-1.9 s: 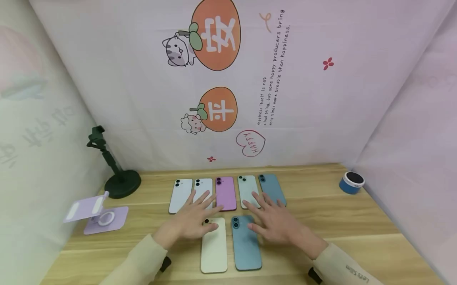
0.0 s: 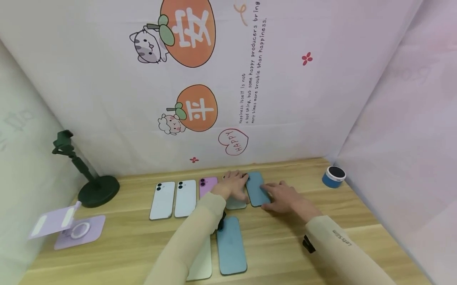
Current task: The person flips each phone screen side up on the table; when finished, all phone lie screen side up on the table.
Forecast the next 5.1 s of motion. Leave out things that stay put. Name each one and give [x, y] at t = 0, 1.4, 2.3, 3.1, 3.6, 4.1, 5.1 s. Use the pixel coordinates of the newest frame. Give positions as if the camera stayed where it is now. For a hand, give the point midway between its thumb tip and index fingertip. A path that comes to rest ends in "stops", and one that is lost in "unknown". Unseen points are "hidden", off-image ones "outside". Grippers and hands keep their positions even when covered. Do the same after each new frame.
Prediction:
left hand: [253, 187] [257, 186] [251, 170] [251, 174] [260, 171] [262, 172] [263, 189]
right hand: [265, 195] [264, 196] [263, 193] [267, 178] [264, 183] [265, 190] [277, 190]

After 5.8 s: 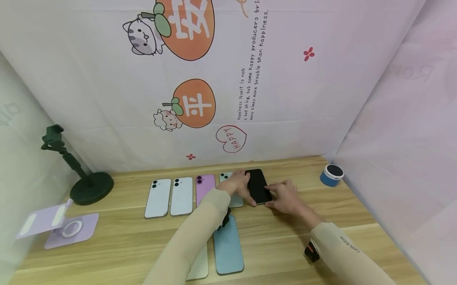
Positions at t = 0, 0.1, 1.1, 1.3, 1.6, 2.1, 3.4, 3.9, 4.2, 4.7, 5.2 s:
pale green phone: [228, 184] [228, 184] [228, 184] [228, 184] [228, 184] [230, 190] [230, 187] [230, 190] [230, 193] [235, 193] [236, 193]
left hand: [258, 187] [257, 187] [231, 186] [229, 187] [227, 186] [230, 183] [225, 171] [225, 173] [233, 170] [241, 169] [243, 170]
right hand: [269, 195] [269, 195] [243, 197] [241, 199] [240, 200] [240, 199] [243, 195] [250, 181] [244, 181] [243, 185] [247, 189]

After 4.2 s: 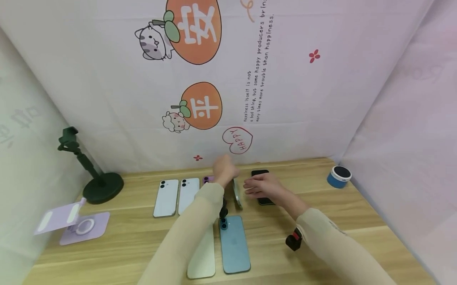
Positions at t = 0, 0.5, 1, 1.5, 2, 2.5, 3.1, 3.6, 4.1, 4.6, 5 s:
pink phone: [208, 180] [208, 180] [208, 180] [208, 180] [208, 180] [208, 180] [208, 180] [208, 180] [208, 180] [208, 180] [193, 190]
left hand: [239, 171] [247, 170] [249, 171] [241, 184] [239, 187] [238, 187] [238, 187] [235, 185] [217, 186] [211, 189] [211, 188]
right hand: [250, 182] [249, 186] [253, 190] [256, 193] [254, 191] [249, 199] [248, 199] [248, 198] [237, 197] [221, 204] [219, 203]

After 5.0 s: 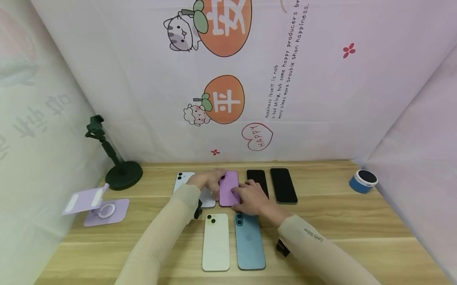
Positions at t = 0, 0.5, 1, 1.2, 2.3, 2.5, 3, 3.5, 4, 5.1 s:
left hand: [227, 184] [230, 176] [229, 167] [229, 170] [232, 166] [237, 167] [243, 169] [242, 167] [237, 184] unknown
right hand: [236, 199] [236, 199] [237, 197] [237, 196] [247, 177] [245, 179] [246, 183] [250, 188] [248, 190] [238, 196]

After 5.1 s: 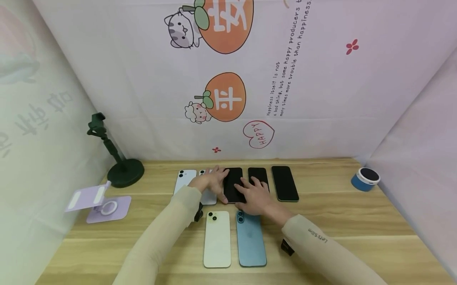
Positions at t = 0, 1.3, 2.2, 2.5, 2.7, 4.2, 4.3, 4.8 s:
white phone: [208, 195] [208, 195] [206, 186] [207, 185] [207, 184] [213, 188] stops
right hand: [239, 194] [212, 196] [213, 196] [214, 194] [214, 194] [222, 181] [221, 182] [222, 186]

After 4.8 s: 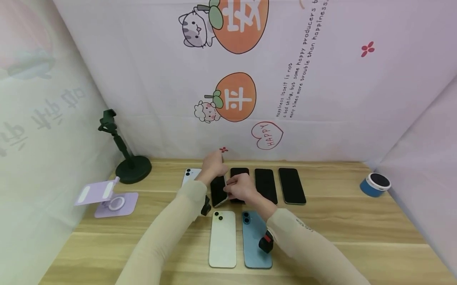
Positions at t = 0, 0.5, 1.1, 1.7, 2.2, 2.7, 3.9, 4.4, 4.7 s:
white phone: [219, 190] [218, 185] [216, 186] [214, 186] [214, 180] stops
white phone: [191, 176] [191, 176] [191, 176] [191, 176] [191, 176] [191, 176] [177, 181] [181, 183] [182, 183]
left hand: [229, 166] [226, 172] [217, 183] [217, 182] [216, 180] [198, 175] [191, 168] stops
right hand: [229, 186] [231, 186] [224, 196] [222, 196] [219, 195] [205, 195] [199, 194] [198, 194] [198, 185]

